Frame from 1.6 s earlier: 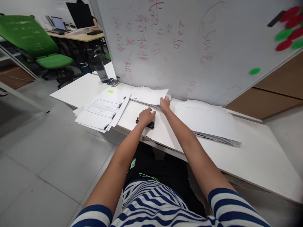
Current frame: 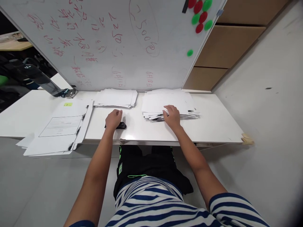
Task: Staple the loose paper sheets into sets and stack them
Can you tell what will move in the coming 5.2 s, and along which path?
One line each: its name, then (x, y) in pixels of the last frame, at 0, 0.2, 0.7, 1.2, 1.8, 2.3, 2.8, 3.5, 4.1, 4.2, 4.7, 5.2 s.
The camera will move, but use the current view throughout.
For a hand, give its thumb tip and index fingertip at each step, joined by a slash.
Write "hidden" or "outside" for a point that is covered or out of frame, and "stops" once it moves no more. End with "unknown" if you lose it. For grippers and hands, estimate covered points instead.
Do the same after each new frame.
blank white paper set: (168, 102) (168, 102) (168, 103) (161, 94) (157, 100) (157, 102) (149, 109) (147, 110) (148, 115) (149, 116) (148, 112) (155, 132)
left hand: (121, 111)/(121, 114) (121, 111)/(121, 114) (120, 111)/(121, 114) (114, 105)/(118, 108) (126, 108)/(128, 108) (131, 115)/(127, 117) (130, 115)/(128, 108) (132, 116)/(130, 116) (134, 123)/(133, 122) (133, 122)/(132, 122) (137, 122)/(136, 120) (116, 121)/(115, 119)
right hand: (163, 111)/(162, 107) (158, 115)/(157, 109) (163, 110)/(158, 107) (183, 102)/(182, 105) (168, 115)/(170, 108) (169, 114)/(171, 108) (165, 117)/(164, 115) (162, 115)/(164, 110) (156, 125)/(156, 122) (157, 125)/(159, 120) (160, 137)/(158, 135) (172, 144)/(170, 143)

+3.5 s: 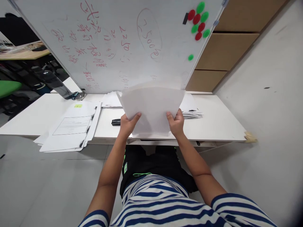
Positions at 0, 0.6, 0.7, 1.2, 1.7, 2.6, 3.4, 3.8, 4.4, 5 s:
blank white paper set: (152, 110) (153, 115) (154, 115) (153, 112) (159, 132) (148, 138) (147, 136) (150, 138) (146, 137) (153, 136)
left hand: (140, 114)/(137, 114) (142, 121)/(140, 120) (141, 120)/(139, 120) (144, 120)/(142, 118) (123, 120)/(122, 119) (123, 121)/(123, 121) (131, 111)/(128, 111) (133, 111)/(130, 111) (127, 106)/(128, 109) (120, 115)/(123, 119)
right hand: (167, 113)/(169, 108) (162, 122)/(162, 121) (162, 123)/(164, 118) (165, 134)/(163, 133) (177, 141)/(175, 141) (167, 139)/(163, 138) (163, 134)/(162, 136) (165, 135)/(171, 142) (162, 135)/(162, 135) (172, 131)/(171, 131)

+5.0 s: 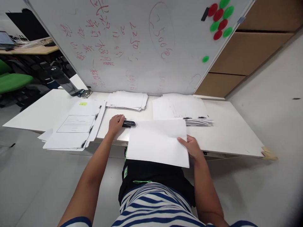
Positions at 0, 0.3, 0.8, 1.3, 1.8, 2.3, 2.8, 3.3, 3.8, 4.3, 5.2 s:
blank white paper set: (158, 141) (192, 121) (142, 118) (71, 116) (82, 123) stops
printed paper set with black edge smudges: (180, 107) (180, 107) (180, 107) (180, 107) (180, 107) (180, 107) (186, 106) (184, 107) (185, 107) (186, 107) (159, 134)
left hand: (124, 116)/(127, 120) (122, 116)/(124, 115) (133, 145)/(132, 139) (58, 131)/(56, 134) (74, 121)/(65, 116) (163, 124)/(162, 116) (163, 123)/(161, 112) (163, 116)/(164, 115) (164, 116)/(164, 110) (162, 116)/(162, 116) (141, 147)/(141, 146)
right hand: (179, 138)/(178, 138) (208, 137)/(209, 132) (154, 146)/(155, 141) (167, 129)/(169, 122) (173, 129)/(171, 124) (166, 119)/(167, 114) (171, 117)/(167, 114) (172, 116)/(168, 113) (173, 116)/(169, 114) (169, 117)/(167, 117) (153, 160)/(150, 155)

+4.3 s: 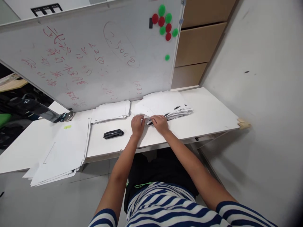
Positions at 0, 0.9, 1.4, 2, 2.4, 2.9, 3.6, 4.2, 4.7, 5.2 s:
printed paper set with black edge smudges: (160, 105) (142, 136) (142, 150) (139, 131) (141, 128) (139, 127) (155, 136) (144, 140) (146, 139) (139, 142)
left hand: (144, 119)/(145, 119) (132, 154)/(134, 153) (131, 164)/(130, 165) (124, 150)/(121, 145) (129, 141)/(126, 138) (129, 142)/(127, 141) (116, 136)/(110, 130) (116, 135)/(113, 131) (116, 135)/(113, 131) (114, 133)/(114, 131)
right hand: (151, 118)/(150, 118) (146, 163)/(142, 159) (166, 138)/(170, 128) (167, 128)/(169, 127) (162, 129)/(162, 128) (161, 132)/(160, 131) (177, 139)/(177, 138) (168, 141)/(167, 140) (169, 140)/(168, 139) (160, 139)/(158, 137)

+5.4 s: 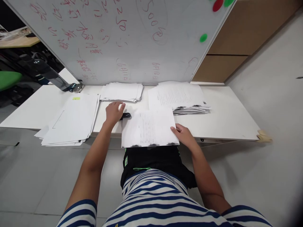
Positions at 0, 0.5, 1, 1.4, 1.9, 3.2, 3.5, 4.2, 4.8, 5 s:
printed paper set with black edge smudges: (150, 128) (150, 128) (151, 129) (149, 127) (166, 117) (87, 116) (76, 126) (71, 121) stops
left hand: (124, 104)/(123, 104) (130, 105)/(126, 104) (131, 105)/(127, 104) (128, 102)/(126, 104) (128, 117)/(124, 110) unknown
right hand: (171, 128)/(171, 130) (172, 127)/(182, 133) (173, 127)/(181, 134) (170, 125)/(171, 129) (194, 116)/(192, 116) (114, 115)/(117, 116) (96, 107)/(98, 109) (70, 94)/(71, 89) (165, 106)/(167, 98) (170, 110)/(176, 102)

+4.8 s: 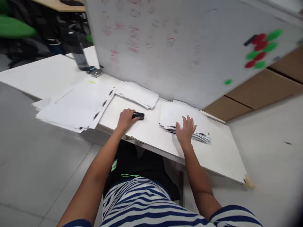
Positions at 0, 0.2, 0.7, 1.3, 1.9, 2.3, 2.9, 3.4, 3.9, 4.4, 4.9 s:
printed paper set with lines of text: (183, 117) (183, 117) (190, 119) (197, 118) (196, 118) (194, 118) (195, 120) (192, 120) (196, 139) (173, 134) (167, 130)
left hand: (138, 117)/(136, 113) (138, 116)/(135, 111) (138, 117)/(135, 111) (163, 128)/(164, 121) (170, 128)/(172, 124) (167, 127)/(166, 128) (169, 125)/(165, 128) (168, 123)/(169, 123) (166, 126)/(155, 125) (153, 125)/(141, 114) (149, 132)/(145, 128)
right hand: (178, 123)/(182, 116) (180, 128)/(187, 123) (185, 127)/(188, 122) (195, 128)/(192, 124) (197, 128)/(192, 124) (193, 128)/(190, 124) (192, 128)/(188, 124) (188, 128)/(184, 125) (206, 147)/(222, 137) (186, 143)/(183, 141) (179, 143)/(177, 141)

